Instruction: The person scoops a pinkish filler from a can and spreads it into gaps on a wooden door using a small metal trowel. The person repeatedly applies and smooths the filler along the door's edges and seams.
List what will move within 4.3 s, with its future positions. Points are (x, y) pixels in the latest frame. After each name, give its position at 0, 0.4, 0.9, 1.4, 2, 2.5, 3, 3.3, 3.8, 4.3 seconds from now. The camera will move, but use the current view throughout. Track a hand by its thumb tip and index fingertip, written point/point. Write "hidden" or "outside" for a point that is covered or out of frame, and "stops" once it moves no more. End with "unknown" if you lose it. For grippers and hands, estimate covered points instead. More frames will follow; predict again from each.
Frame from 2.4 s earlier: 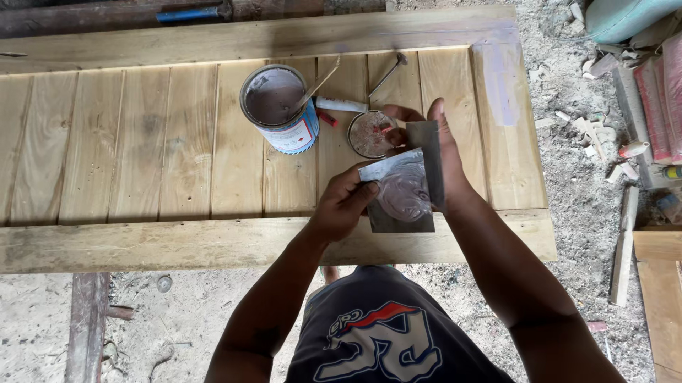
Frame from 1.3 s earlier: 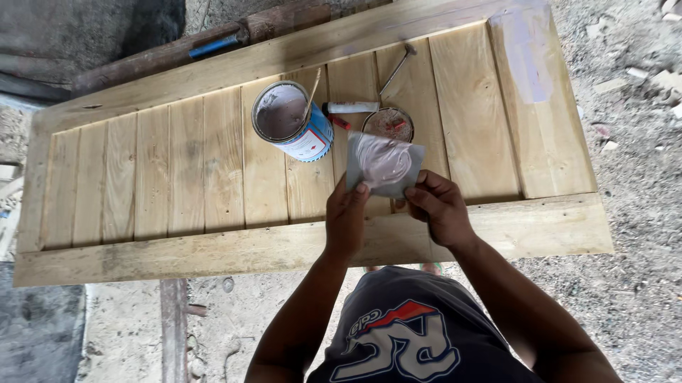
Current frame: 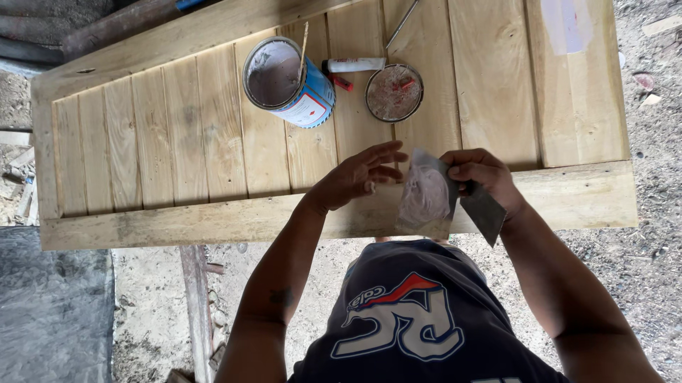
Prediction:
square metal scraper blade: (428, 194) (420, 202) (446, 201) (453, 207) (378, 205) (366, 193) (424, 219) (432, 221) (424, 219) (387, 218)
square metal scraper blade: (483, 211) (479, 215) (507, 210) (511, 208) (433, 209) (395, 228) (443, 277) (452, 284) (463, 301) (487, 263)
left hand: (372, 189)/(397, 144) (397, 171)/(405, 116) (417, 170)/(400, 117) (409, 185)/(404, 144) (338, 177)/(329, 154) (287, 170)/(260, 142) (282, 154)/(264, 135) (295, 182)/(285, 153) (392, 228)/(406, 218) (348, 219)/(372, 208)
right hand: (457, 172)/(439, 174) (448, 176)/(429, 179) (474, 173)/(452, 179) (474, 177)/(454, 174) (400, 176)/(387, 178) (385, 180)/(377, 181) (450, 220)/(433, 211) (461, 231)/(452, 224) (456, 245)/(449, 244) (510, 263)/(500, 239)

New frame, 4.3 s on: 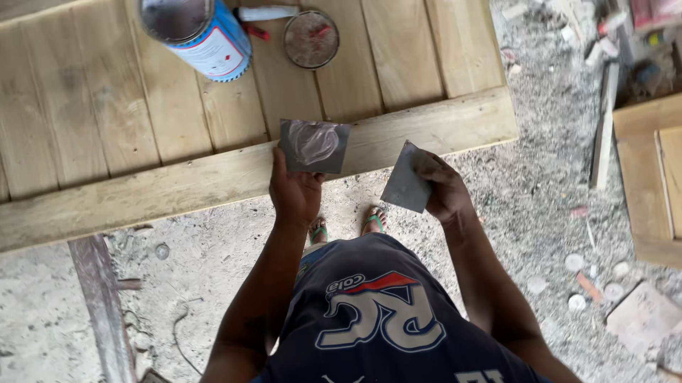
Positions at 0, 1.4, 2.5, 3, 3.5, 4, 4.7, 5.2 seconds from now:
square metal scraper blade: (313, 147) (275, 158) (328, 211) (353, 140) (451, 78) (364, 145) (484, 177) (522, 187)
square metal scraper blade: (409, 178) (317, 147) (349, 191) (442, 142) (498, 88) (480, 66) (492, 78) (529, 63)
left hand: (273, 150)/(297, 139) (247, 159)/(264, 142) (313, 188)/(324, 179) (332, 136)/(340, 124) (439, 84)/(450, 101) (349, 160)/(361, 157) (481, 200)/(486, 189) (516, 209)/(517, 200)
right hand: (427, 170)/(416, 155) (342, 186)/(343, 188) (348, 149)/(365, 119) (439, 157)/(441, 149) (500, 105)/(501, 100) (490, 83)/(479, 85) (510, 87)/(503, 92) (535, 58)/(521, 65)

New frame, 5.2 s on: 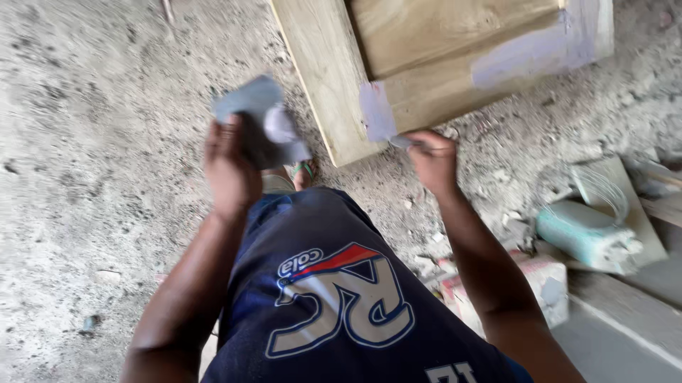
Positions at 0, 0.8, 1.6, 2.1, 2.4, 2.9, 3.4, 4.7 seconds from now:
square metal scraper blade: (261, 122) (361, 93) (439, 136) (480, 153) (433, 151) (343, 101) (263, 138) (257, 154)
square metal scraper blade: (405, 141) (417, 128) (506, 149) (502, 140) (499, 135) (423, 109) (381, 85) (372, 80)
left hand: (230, 116)/(243, 119) (334, 94)/(347, 75) (425, 114)/(435, 118) (457, 131)/(455, 141) (420, 125)/(426, 127) (309, 90)/(320, 102) (232, 137)/(244, 133) (229, 150)/(243, 143)
right hand: (410, 146)/(403, 135) (427, 136)/(431, 128) (565, 89)/(472, 58) (488, 113)/(435, 80) (557, 85)/(463, 60) (424, 105)/(425, 91) (387, 87)/(380, 80) (386, 84)/(375, 79)

